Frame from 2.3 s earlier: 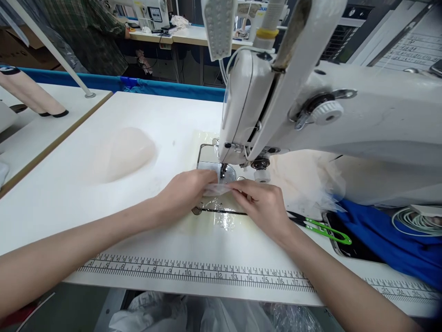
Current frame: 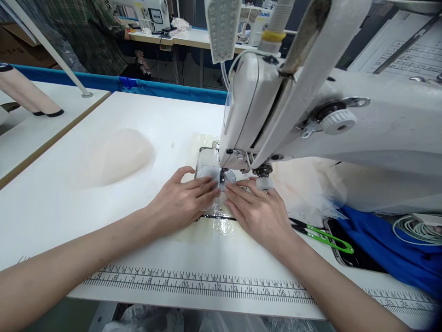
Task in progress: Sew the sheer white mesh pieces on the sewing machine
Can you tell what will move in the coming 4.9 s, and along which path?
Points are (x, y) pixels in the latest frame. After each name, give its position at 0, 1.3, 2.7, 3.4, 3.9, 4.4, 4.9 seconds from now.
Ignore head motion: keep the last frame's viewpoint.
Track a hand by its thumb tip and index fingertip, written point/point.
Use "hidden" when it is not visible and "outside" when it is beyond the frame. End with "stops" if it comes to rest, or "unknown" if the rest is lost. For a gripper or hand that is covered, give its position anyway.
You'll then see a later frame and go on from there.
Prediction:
left hand: (208, 197)/(223, 192) (217, 204)/(208, 185) (205, 195)/(221, 189) (204, 195)/(223, 188) (207, 195)/(223, 189) (206, 195)/(220, 190) (208, 193)/(220, 187)
right hand: (229, 197)/(225, 191) (247, 194)/(232, 192) (228, 192)/(226, 181) (231, 194)/(226, 181) (237, 196)/(227, 200) (239, 199)/(228, 202) (239, 194)/(228, 197)

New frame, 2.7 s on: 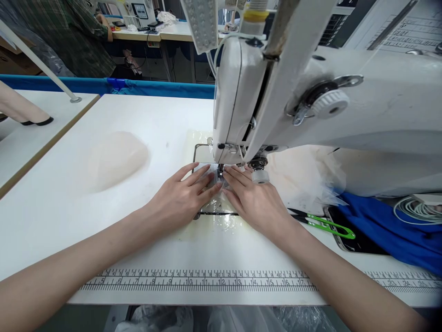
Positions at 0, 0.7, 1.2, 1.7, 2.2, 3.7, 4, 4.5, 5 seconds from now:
sheer white mesh piece: (219, 186) (220, 184) (220, 183) (219, 182) (219, 182) (214, 179) (214, 176) (219, 205) (196, 230)
left hand: (204, 193)/(219, 185) (203, 193)/(221, 184) (205, 193)/(221, 185) (204, 193)/(219, 187) (206, 191)/(218, 183) (206, 179)/(216, 170) (206, 178)/(215, 169) (211, 200)/(215, 200) (177, 221)/(172, 229)
right hand: (227, 188)/(224, 176) (230, 190)/(224, 177) (236, 192)/(226, 196) (238, 194)/(227, 198) (238, 190)/(227, 193) (226, 190)/(223, 182) (229, 191)/(226, 181) (226, 214)/(225, 206) (205, 241)/(209, 233)

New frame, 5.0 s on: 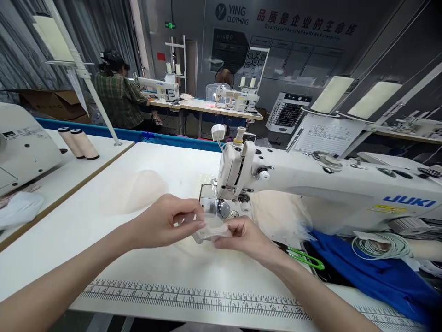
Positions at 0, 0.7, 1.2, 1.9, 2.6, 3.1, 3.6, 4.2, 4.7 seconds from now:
sheer white mesh piece: (211, 229) (196, 253) (141, 235) (138, 190) (143, 190) (146, 187) hidden hidden hidden
left hand: (201, 223)/(196, 229) (194, 218)/(207, 230) (134, 211)/(132, 221) (129, 171)/(132, 166) (140, 176)/(145, 169) (146, 198)/(151, 175) (188, 245)/(211, 249) (269, 241)/(276, 227) (273, 222)/(272, 205)
right hand: (213, 243)/(213, 242) (216, 206)/(192, 230) (172, 223)/(167, 225) (162, 184)/(155, 169) (162, 185)/(155, 172) (173, 203)/(167, 192) (284, 213)/(275, 207) (283, 208)/(281, 209) (293, 212)/(294, 215)

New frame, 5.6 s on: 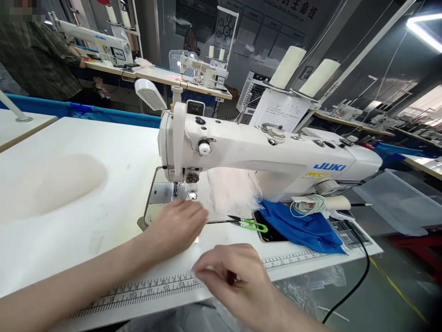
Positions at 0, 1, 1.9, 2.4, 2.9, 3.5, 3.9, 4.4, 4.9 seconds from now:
sheer white mesh piece: (199, 251) (175, 243) (167, 256) (165, 238) (165, 241) (135, 269) (155, 250) (151, 260) (154, 247)
left hand: (204, 217)/(205, 219) (177, 246)/(157, 263) (163, 249)/(163, 254) (167, 270)/(183, 271) (151, 234)/(148, 244) (117, 238)/(118, 246) (174, 258)/(150, 234) (147, 239)/(155, 228) (165, 215)/(160, 215)
right hand: (201, 272)/(194, 274) (172, 214)/(174, 211) (176, 214)/(170, 213) (174, 218)/(176, 209) (178, 226)/(179, 210) (157, 231)/(158, 229) (157, 226)/(164, 231) (154, 231)/(166, 238) (169, 214)/(171, 220)

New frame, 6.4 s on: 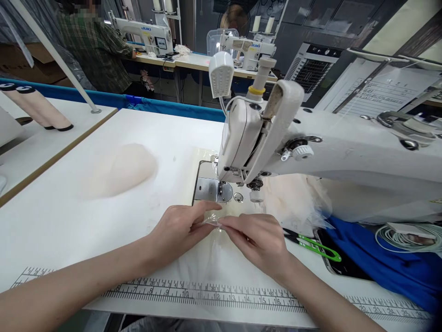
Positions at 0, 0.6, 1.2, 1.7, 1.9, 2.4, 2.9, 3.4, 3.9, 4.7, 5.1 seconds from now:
sheer white mesh piece: (209, 244) (210, 257) (211, 245) (217, 224) (220, 224) (223, 224) (222, 217) (223, 214) (222, 212) (220, 219) (223, 210)
left hand: (214, 219)/(219, 212) (216, 235)/(227, 235) (212, 220)/(212, 222) (216, 226)/(220, 219) (219, 235)/(223, 217) (217, 227)/(223, 211) (219, 220)/(223, 203) (220, 216)/(223, 200) (219, 215)/(223, 199) (204, 225)/(205, 228) (209, 208)/(219, 207)
right hand: (230, 225)/(221, 224) (230, 255)/(227, 259) (226, 218)/(221, 223) (225, 203)/(222, 208) (228, 201)/(223, 199) (238, 202)/(236, 196) (230, 209)/(227, 198) (230, 206)/(228, 196) (230, 205)/(228, 193) (239, 235)/(240, 244) (240, 212)/(233, 213)

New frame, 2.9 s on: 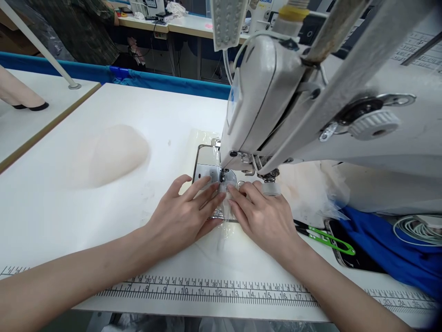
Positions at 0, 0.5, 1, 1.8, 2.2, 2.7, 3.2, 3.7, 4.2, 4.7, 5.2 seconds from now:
sheer white mesh piece: (224, 208) (226, 206) (224, 203) (223, 212) (226, 201) (227, 212) (226, 207) (227, 196) stops
left hand: (221, 213)/(225, 194) (222, 209)/(226, 190) (221, 207)/(225, 188) (203, 220)/(205, 222) (210, 199)/(221, 197) (220, 213)/(213, 216) (213, 219)/(225, 209) (213, 197)/(226, 190) (210, 193)/(215, 196) (222, 195)/(212, 205) (215, 206)/(228, 199)
right hand: (233, 200)/(230, 188) (234, 197)/(231, 185) (233, 196)/(231, 181) (245, 230)/(246, 239) (246, 205)/(237, 205) (242, 210)/(233, 212) (241, 213)/(230, 213) (241, 195)/(229, 190) (238, 192)/(229, 192) (237, 194)/(229, 195) (238, 205)/(225, 204)

